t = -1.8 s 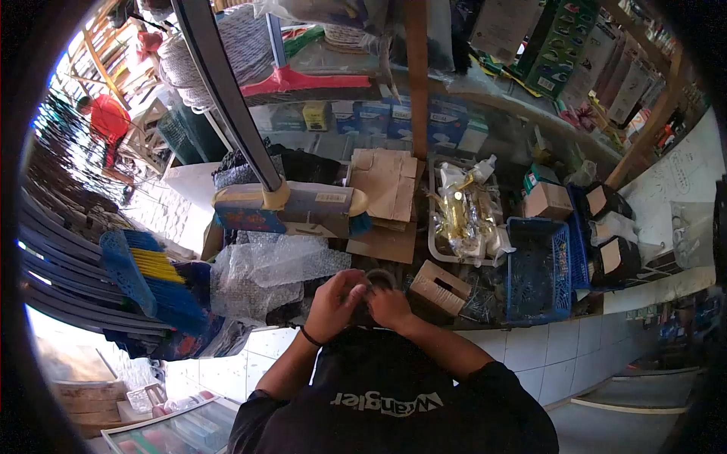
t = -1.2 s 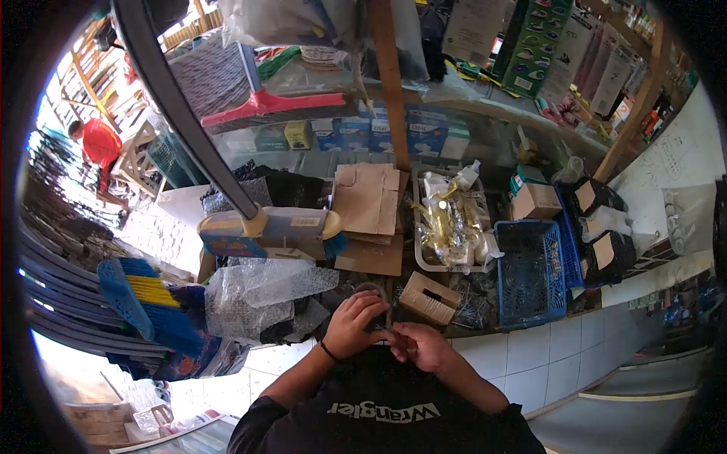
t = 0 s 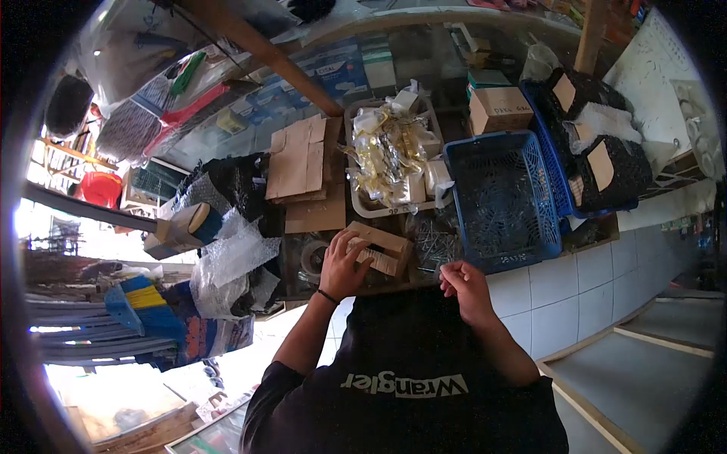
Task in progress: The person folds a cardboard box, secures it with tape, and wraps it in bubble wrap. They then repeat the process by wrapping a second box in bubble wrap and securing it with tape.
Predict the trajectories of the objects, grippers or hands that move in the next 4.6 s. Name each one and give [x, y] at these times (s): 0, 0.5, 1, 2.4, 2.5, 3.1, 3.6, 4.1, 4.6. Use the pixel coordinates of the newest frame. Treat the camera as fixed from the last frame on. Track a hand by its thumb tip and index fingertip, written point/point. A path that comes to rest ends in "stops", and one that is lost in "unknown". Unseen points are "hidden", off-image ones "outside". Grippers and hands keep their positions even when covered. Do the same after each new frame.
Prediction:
strip of clear tape: hidden [411, 274] [418, 273] [398, 274] [387, 274] [349, 284] [356, 286] [353, 285] [380, 273]
left hand: [369, 260]/[367, 242] [367, 256]/[373, 245] [375, 273]/[391, 246] [335, 218]/[374, 225] [338, 218]/[375, 227] [341, 220]/[380, 229] [344, 222]/[384, 235] [346, 222]/[384, 235] [344, 224]/[371, 226]
right hand: [445, 268]/[443, 272] [420, 266]/[420, 269] [429, 271]/[428, 273] [424, 275]/[421, 275] [411, 278]/[408, 278] [361, 293]/[360, 287] [369, 288]/[369, 282] [380, 292]/[374, 281] [405, 273]/[399, 270]

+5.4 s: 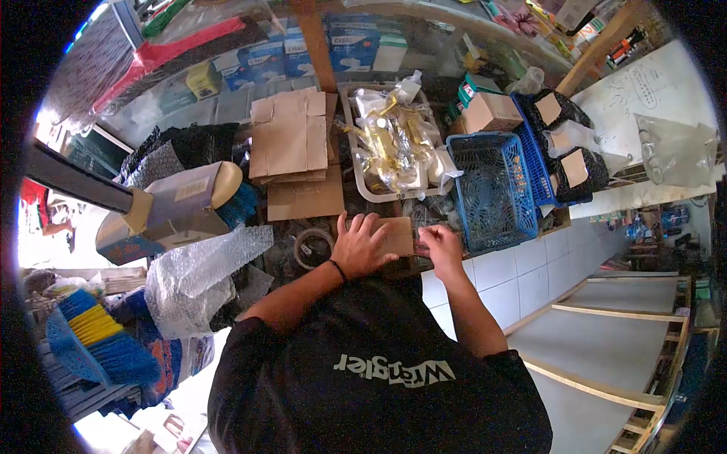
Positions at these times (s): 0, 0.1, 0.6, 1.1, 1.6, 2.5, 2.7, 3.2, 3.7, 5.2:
left hand: [392, 257]/[390, 224] [391, 254]/[389, 221] [390, 251]/[389, 219] [391, 252]/[388, 220] [391, 252]/[389, 219] [389, 251]/[387, 223] [389, 250]/[388, 222] [390, 251]/[389, 222] [391, 250]/[394, 222] [388, 312]/[380, 309]
right hand: [421, 230]/[421, 232] [418, 231]/[419, 233] [414, 231]/[418, 234] [414, 230]/[420, 233] [413, 231]/[419, 234] [407, 226]/[417, 229] [406, 237]/[414, 240] [410, 227]/[414, 233] [405, 229]/[406, 231] [432, 323]/[439, 322]

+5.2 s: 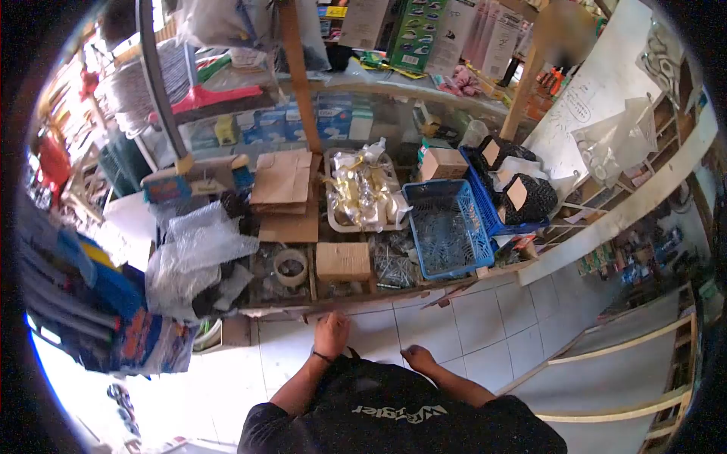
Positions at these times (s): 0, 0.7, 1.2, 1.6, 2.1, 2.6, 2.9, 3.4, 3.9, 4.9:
roll of clear packing tape: [290, 268] [290, 268] [290, 268] [291, 266] [294, 298] [323, 303] [333, 301] [349, 309] [320, 317] [292, 341]
left hand: [348, 323]/[341, 319] [343, 383]/[342, 382] [317, 363]/[314, 359] [285, 339]/[286, 336] [276, 301]/[267, 283] [306, 292]/[303, 288] [320, 290]/[317, 287] [334, 290]/[329, 289] [298, 296]/[296, 295] [258, 313]/[255, 315]
right hand: [399, 352]/[407, 354] [396, 385]/[400, 384] [401, 373]/[408, 373] [278, 286]/[282, 277] [291, 315]/[287, 307] [316, 316]/[318, 307] [332, 316]/[333, 310] [340, 307]/[337, 304] [307, 316]/[304, 313] [289, 351]/[291, 349]

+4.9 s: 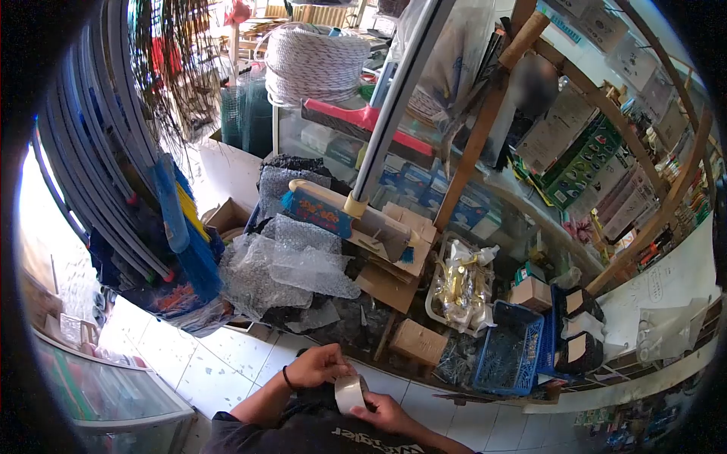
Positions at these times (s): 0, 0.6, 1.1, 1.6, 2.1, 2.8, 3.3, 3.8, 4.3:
roll of clear packing tape: [349, 394] [346, 395] [354, 396] [352, 394] [355, 394] [383, 402] [398, 401] [402, 414] [410, 410]
black-handled scissors: hidden hidden [364, 324] [364, 324] [368, 325] [413, 354] [429, 356] [461, 363] [468, 394]
left hand: [346, 369]/[340, 367] [336, 370]/[332, 366] [346, 375]/[346, 372] [349, 371]/[348, 364] [353, 368]/[354, 366] [406, 378]/[405, 376] [428, 384]/[427, 380] [430, 382]/[425, 382] [436, 378]/[431, 378]
right hand: [354, 409]/[349, 403] [368, 352]/[372, 343] [371, 351]/[374, 344] [360, 345]/[370, 335] [365, 338]/[374, 334] [409, 359]/[404, 360] [424, 364]/[421, 360] [460, 386]/[455, 362] [493, 414]/[474, 395]

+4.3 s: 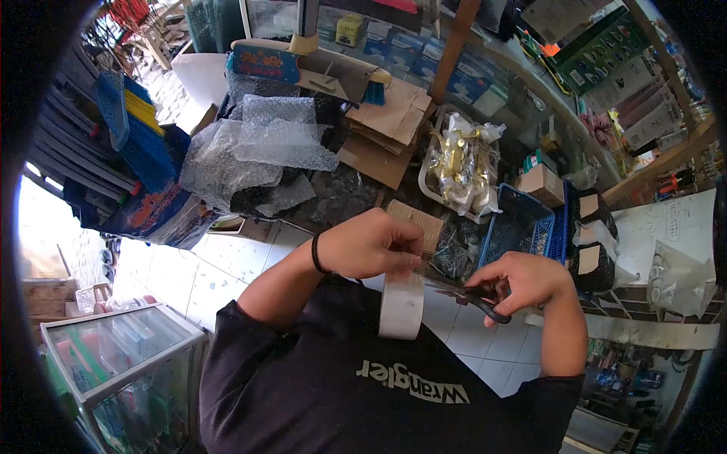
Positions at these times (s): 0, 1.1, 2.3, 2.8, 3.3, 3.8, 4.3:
roll of clear packing tape: [401, 306] [392, 303] [381, 304] [384, 305] [382, 305] [360, 310] [340, 308]
black-handled scissors: [460, 291] [452, 273] [445, 276] [439, 278] [432, 277] [407, 269] [389, 272]
left hand: [415, 262]/[410, 262] [409, 259]/[405, 257] [398, 259]/[392, 259] [401, 260]/[395, 259] [400, 261]/[395, 256] [380, 257]/[376, 267] [353, 238]/[354, 261]
right hand: [492, 324]/[470, 292] [483, 295]/[458, 272] [472, 300]/[453, 273] [466, 301]/[443, 271] [458, 291]/[433, 267] [444, 279]/[419, 264] [429, 288]/[409, 263]

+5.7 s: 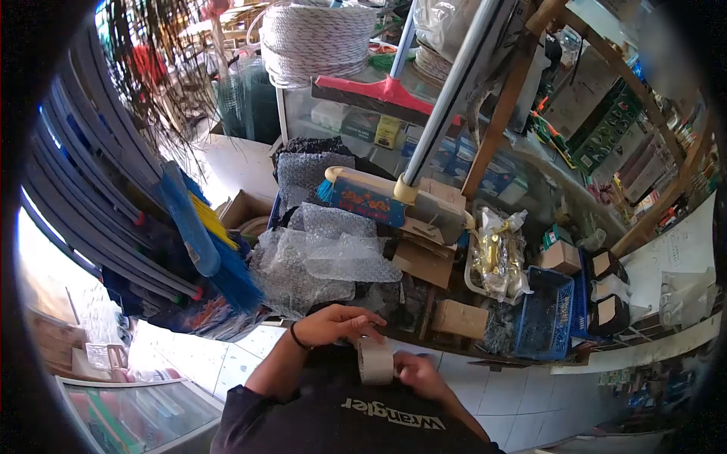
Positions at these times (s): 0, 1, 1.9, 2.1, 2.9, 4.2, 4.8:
small brown cardboard box: [460, 320] [460, 320] [460, 320] [460, 320] [470, 321] [484, 303] [507, 292]
roll of clear packing tape: [375, 360] [418, 309] [427, 311] [428, 312] [430, 311] hidden hidden
strip of clear tape: hidden [422, 333] [510, 349] [493, 342] [493, 331] [541, 305] hidden
left hand: [366, 318]/[381, 324] [417, 330]/[406, 294] [431, 330]/[436, 314] [440, 327]/[445, 312] [457, 337]/[477, 309] [470, 292]/[486, 297] [486, 289]/[498, 297]
right hand: [391, 369]/[385, 360] [442, 325]/[420, 329] [518, 351]/[514, 350] [505, 339]/[502, 339] [500, 324]/[494, 325] [539, 307]/[546, 294] [499, 335]/[528, 310]

